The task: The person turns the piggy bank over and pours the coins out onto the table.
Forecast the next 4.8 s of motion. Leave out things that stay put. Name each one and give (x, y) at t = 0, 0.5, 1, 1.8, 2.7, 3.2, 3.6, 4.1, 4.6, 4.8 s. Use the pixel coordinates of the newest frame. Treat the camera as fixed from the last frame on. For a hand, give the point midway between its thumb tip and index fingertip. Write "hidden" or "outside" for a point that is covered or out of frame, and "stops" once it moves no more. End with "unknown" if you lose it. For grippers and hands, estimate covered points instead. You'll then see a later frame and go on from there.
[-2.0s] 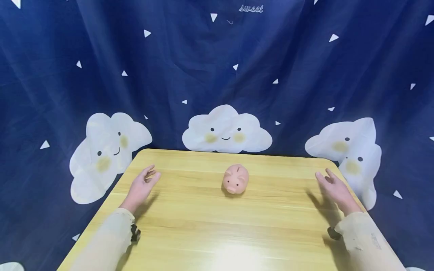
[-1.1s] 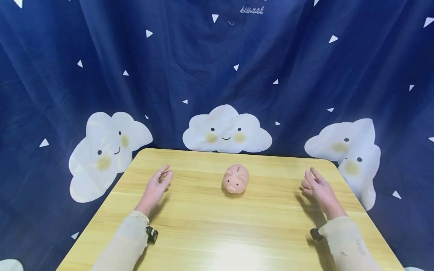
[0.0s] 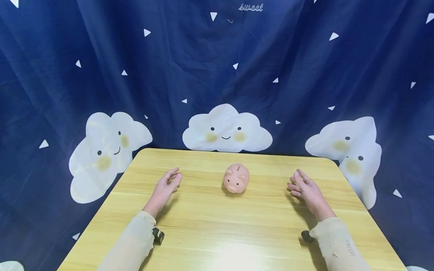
left hand: (178, 172) (178, 172) (182, 172) (190, 173) (198, 175) (203, 175) (209, 173) (216, 172) (224, 173) (225, 174)
right hand: (298, 172) (295, 172) (288, 172) (276, 174) (264, 176) (259, 177) (255, 176) (251, 177) stops

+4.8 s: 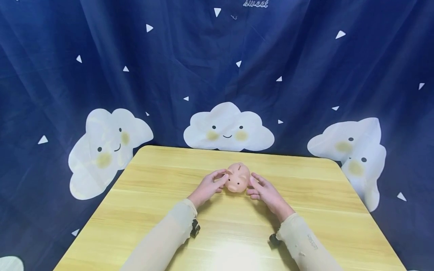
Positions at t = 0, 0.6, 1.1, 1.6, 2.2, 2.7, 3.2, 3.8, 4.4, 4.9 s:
pink piggy bank: (238, 178) (236, 178) (236, 177) (235, 178) (233, 180) (232, 180) (232, 180) (230, 175) (229, 172) (231, 178)
right hand: (251, 176) (249, 175) (247, 175) (246, 175) (241, 177) (241, 175) (242, 173) (240, 172) (236, 176) (235, 176)

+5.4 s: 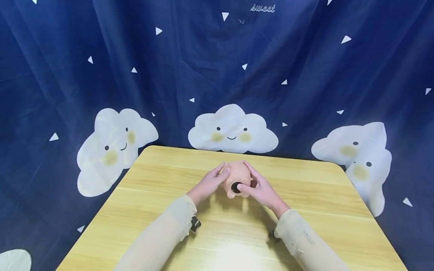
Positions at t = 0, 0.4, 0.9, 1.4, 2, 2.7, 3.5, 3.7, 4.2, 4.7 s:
round black stopper: (237, 187) (237, 184) (239, 181) (237, 180) (235, 173) (233, 174) (236, 175) (237, 175) (239, 177) (238, 179)
left hand: (228, 166) (229, 165) (232, 166) (236, 179) (231, 173) (230, 173) (234, 174) (234, 175) (236, 177) (237, 178)

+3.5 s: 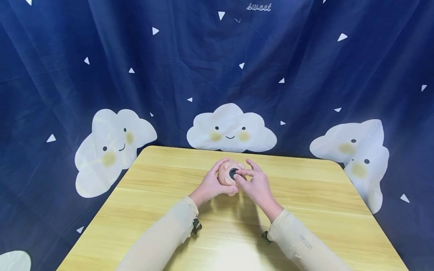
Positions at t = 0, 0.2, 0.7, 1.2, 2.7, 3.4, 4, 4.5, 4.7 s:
pink piggy bank: (231, 176) (231, 176) (233, 177) (233, 178) (233, 183) stops
round black stopper: (234, 174) (235, 174) (237, 176) (237, 178) (237, 181) stops
left hand: (232, 173) (233, 174) (235, 176) (235, 177) (237, 180) stops
right hand: (235, 175) (235, 176) (237, 177) (238, 180) (240, 185) (243, 187) (243, 188) (240, 185) (240, 184)

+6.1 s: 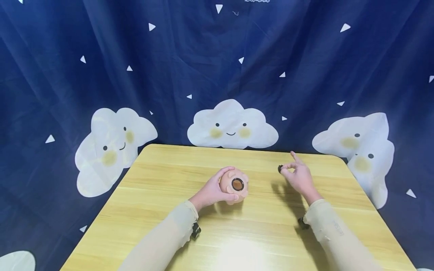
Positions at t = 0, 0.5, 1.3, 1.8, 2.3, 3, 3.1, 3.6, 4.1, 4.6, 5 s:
pink piggy bank: (234, 185) (233, 185) (233, 185) (233, 185) (233, 185) (233, 183) (233, 183) (233, 182) (235, 181) (236, 179) (237, 176)
round black stopper: (281, 169) (295, 179) (293, 182) stops
right hand: (283, 172) (299, 181) (295, 178) (293, 174) (282, 168) (250, 180) (247, 180) (243, 177) stops

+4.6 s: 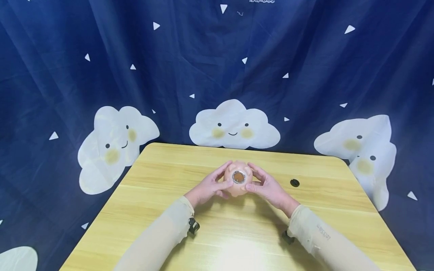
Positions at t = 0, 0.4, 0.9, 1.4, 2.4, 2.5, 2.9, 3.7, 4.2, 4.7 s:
left hand: (231, 172) (231, 172) (232, 173) (230, 165) (228, 168) (228, 168) (230, 172) (226, 162) stops

